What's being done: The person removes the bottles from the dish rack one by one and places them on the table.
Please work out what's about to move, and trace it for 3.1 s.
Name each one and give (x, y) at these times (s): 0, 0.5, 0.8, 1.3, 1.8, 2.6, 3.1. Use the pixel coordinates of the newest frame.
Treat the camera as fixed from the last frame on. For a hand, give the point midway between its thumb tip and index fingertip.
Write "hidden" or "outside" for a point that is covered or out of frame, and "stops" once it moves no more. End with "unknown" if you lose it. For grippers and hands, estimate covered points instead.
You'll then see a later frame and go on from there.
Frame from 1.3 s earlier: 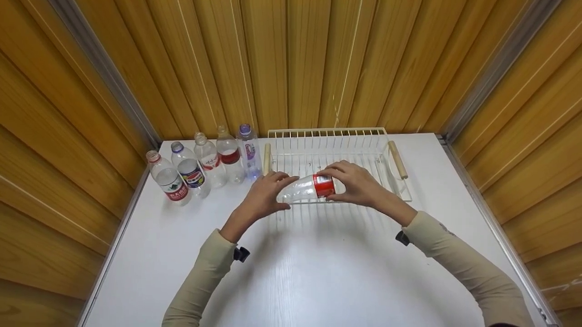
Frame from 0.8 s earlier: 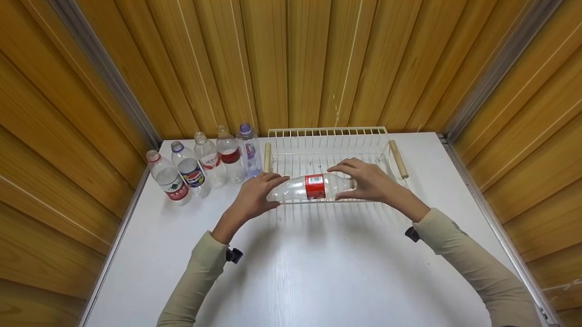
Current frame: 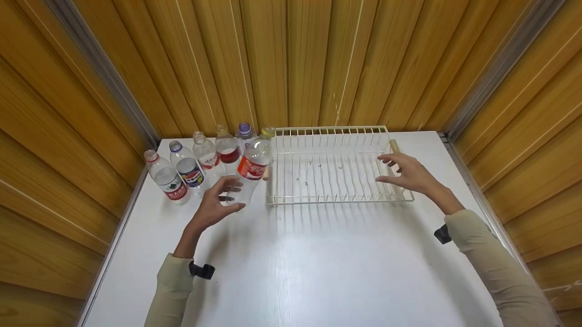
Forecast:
large clear Coca-Cola bottle with red label: (252, 171) (193, 177) (170, 187) (147, 202) (142, 204) (144, 192) (144, 191)
left hand: (247, 195) (208, 199) (188, 204) (164, 216) (156, 218) (158, 209) (154, 212)
right hand: (383, 173) (396, 168) (404, 166) (407, 172) stops

